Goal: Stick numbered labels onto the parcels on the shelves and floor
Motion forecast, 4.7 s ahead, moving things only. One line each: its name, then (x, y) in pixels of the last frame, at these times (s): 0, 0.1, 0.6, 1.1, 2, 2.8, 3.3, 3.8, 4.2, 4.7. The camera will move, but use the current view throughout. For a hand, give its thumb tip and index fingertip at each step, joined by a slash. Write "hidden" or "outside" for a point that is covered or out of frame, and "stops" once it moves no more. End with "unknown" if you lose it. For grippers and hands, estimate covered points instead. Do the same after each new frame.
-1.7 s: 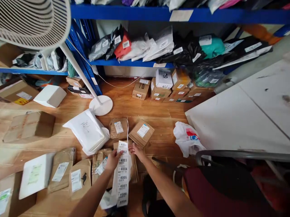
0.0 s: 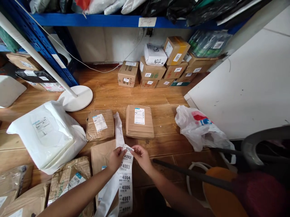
strip of numbered labels on backing paper: (126, 178) (123, 180) (118, 190) (116, 191) (104, 195) outside (83, 215) (68, 210) (62, 206) (67, 211)
number label 4001: (129, 149) (127, 151) (118, 165) (140, 140) stops
number label 4002: (128, 157) (125, 159) (118, 176) (119, 164) (102, 164) (95, 141) stops
number label 4003: (126, 167) (123, 169) (116, 189) (117, 177) (101, 176) (81, 197) (83, 193) (55, 182) (38, 187) (51, 184)
number label 4004: (126, 178) (123, 181) (119, 200) (117, 188) (103, 189) (83, 211) (85, 207) (63, 189) (53, 190) (60, 193)
number label 4006: (125, 188) (123, 192) (121, 208) (116, 200) (104, 200) outside outside (66, 201) (58, 198) (64, 204)
number label 4007: (126, 200) (125, 201) (124, 214) (114, 211) (105, 208) hidden hidden (68, 213) (62, 206) (68, 214)
number label 4008: (126, 209) (126, 210) (120, 215) outside outside hidden hidden outside (66, 215) outside
left hand: (127, 149)/(126, 153) (125, 150)/(122, 155) (117, 166)/(117, 173) (115, 170)/(116, 177) (101, 167)/(102, 172) (74, 205)/(80, 207) (77, 202)/(81, 204) (50, 192)/(63, 193) (43, 189)/(50, 187) (51, 185)/(60, 184)
right hand: (130, 151)/(131, 149) (128, 152)/(130, 152) (118, 167)/(120, 165) (141, 138)/(143, 140) (101, 164)/(105, 159) (97, 141)/(97, 141) unknown

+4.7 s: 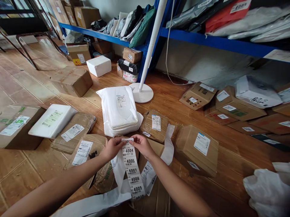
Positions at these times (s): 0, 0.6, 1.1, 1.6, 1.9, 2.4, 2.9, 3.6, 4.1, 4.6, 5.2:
strip of numbered labels on backing paper: (132, 169) (128, 196) (118, 185) (140, 197) (148, 205) (150, 207) outside outside outside outside (103, 213)
number label 4003: (128, 141) (130, 128) stops
number label 4004: (129, 151) (132, 185) (120, 176) (143, 185) (149, 188) (152, 190) outside (108, 210) (138, 215) hidden hidden
number label 4006: (130, 162) (129, 199) (117, 189) (140, 199) (149, 204) (150, 206) outside outside hidden hidden (107, 196)
number label 4007: (132, 171) (126, 209) (131, 209) (137, 208) (147, 215) outside outside outside hidden hidden (104, 212)
number label 4008: (135, 180) hidden hidden hidden outside outside hidden hidden hidden hidden outside
left hand: (128, 142)/(127, 145) (132, 182)/(122, 182) (119, 167)/(115, 175) (139, 175)/(135, 182) (147, 179)/(144, 186) (151, 190)/(147, 189) (136, 211)/(132, 215) (108, 210)/(106, 212) outside unknown
right hand: (128, 141)/(130, 139) (129, 127)/(133, 128) (142, 161)/(149, 157) unknown

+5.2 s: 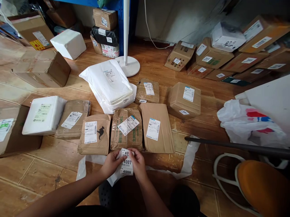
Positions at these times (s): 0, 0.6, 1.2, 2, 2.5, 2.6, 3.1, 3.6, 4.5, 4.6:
strip of numbered labels on backing paper: (127, 163) (124, 163) (118, 176) (108, 159) (96, 171) (97, 169) (88, 173) (90, 186) (90, 180) (83, 184)
number label 4006: (126, 153) (126, 153) (134, 155) hidden hidden hidden hidden hidden hidden hidden
number label 4007: (127, 163) (124, 163) (118, 159) (109, 153) (95, 165) (96, 160) (88, 161) (100, 157) (108, 158) (106, 158)
number label 4008: (127, 172) (123, 172) (117, 168) (110, 162) (97, 174) (97, 170) (89, 172) hidden hidden hidden
left hand: (127, 157)/(126, 157) (123, 149)/(122, 156) (118, 176)/(115, 180) (107, 154)/(107, 154) (93, 164)/(94, 167) (92, 159)/(92, 166) (84, 161)/(89, 163) (89, 185)/(88, 186) (88, 175)/(88, 176) (90, 172)/(89, 170)
right hand: (129, 151)/(128, 151) (128, 150)/(128, 150) (135, 153)/(140, 155) (107, 152)/(110, 149) (97, 161)/(99, 159) (98, 157)/(99, 156) (91, 157)/(92, 156) (98, 157)/(101, 158) (107, 157)/(111, 159) (106, 159)/(109, 161)

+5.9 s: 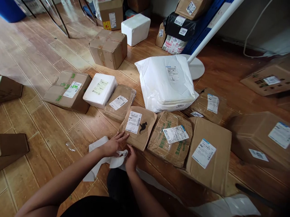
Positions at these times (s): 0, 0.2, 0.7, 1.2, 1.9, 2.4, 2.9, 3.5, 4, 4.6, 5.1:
strip of numbered labels on backing paper: (118, 159) (117, 158) (119, 157) (124, 149) (125, 153) (113, 150) (115, 164) (115, 160) (117, 158) (121, 148) (122, 140)
number label 4008: hidden hidden (120, 158) (125, 138) (126, 141) (115, 138) (113, 121) (110, 126) hidden hidden hidden
number label 4009: hidden hidden hidden (123, 148) (123, 149) (109, 145) (112, 157) (108, 149) (111, 149) (115, 136) (114, 130)
number label 4010: hidden hidden hidden (124, 158) (125, 160) (113, 155) (115, 168) (114, 163) (117, 161) (120, 150) (121, 142)
left hand: (120, 157)/(122, 153) (119, 154)/(121, 153) (118, 150)/(119, 152) unknown
right hand: (125, 151)/(126, 147) (123, 155)/(119, 150) (135, 152)/(133, 152) (129, 144)/(129, 144) (127, 143)/(125, 143) (116, 144)/(116, 147) (119, 158)/(119, 163) (118, 152)/(120, 159) (120, 152)/(121, 158) (125, 143)/(124, 144) (123, 139)/(124, 135)

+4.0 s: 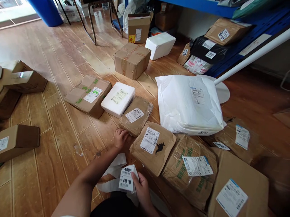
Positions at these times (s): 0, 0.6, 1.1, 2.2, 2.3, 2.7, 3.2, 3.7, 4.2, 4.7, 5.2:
strip of numbered labels on backing paper: (127, 178) (134, 167) (137, 159) (129, 175) (130, 175) (129, 177) (132, 172) (136, 161) (136, 160) (136, 162) (126, 160)
number label 4009: (128, 171) (137, 159) (140, 155) (108, 115) (110, 115) (108, 115) (106, 116) stops
number label 4010: (126, 182) (133, 171) (135, 162) (128, 175) (129, 175) (128, 177) (132, 171) (136, 159) (135, 156) (135, 157) (123, 153)
left hand: (127, 134)/(127, 132) (125, 131)/(126, 133) (140, 151)/(136, 150) (110, 117)/(110, 117) (111, 116)/(111, 116) (113, 116)/(110, 112) unknown
right hand: (132, 172)/(130, 178) (140, 164)/(136, 163) (139, 159)/(138, 153) (127, 177)/(128, 174) (128, 177)/(129, 174) (128, 179)/(128, 175) (131, 173)/(131, 168) (141, 157)/(138, 152) (140, 156)/(140, 160) (136, 158)/(137, 160) (125, 162)/(129, 168)

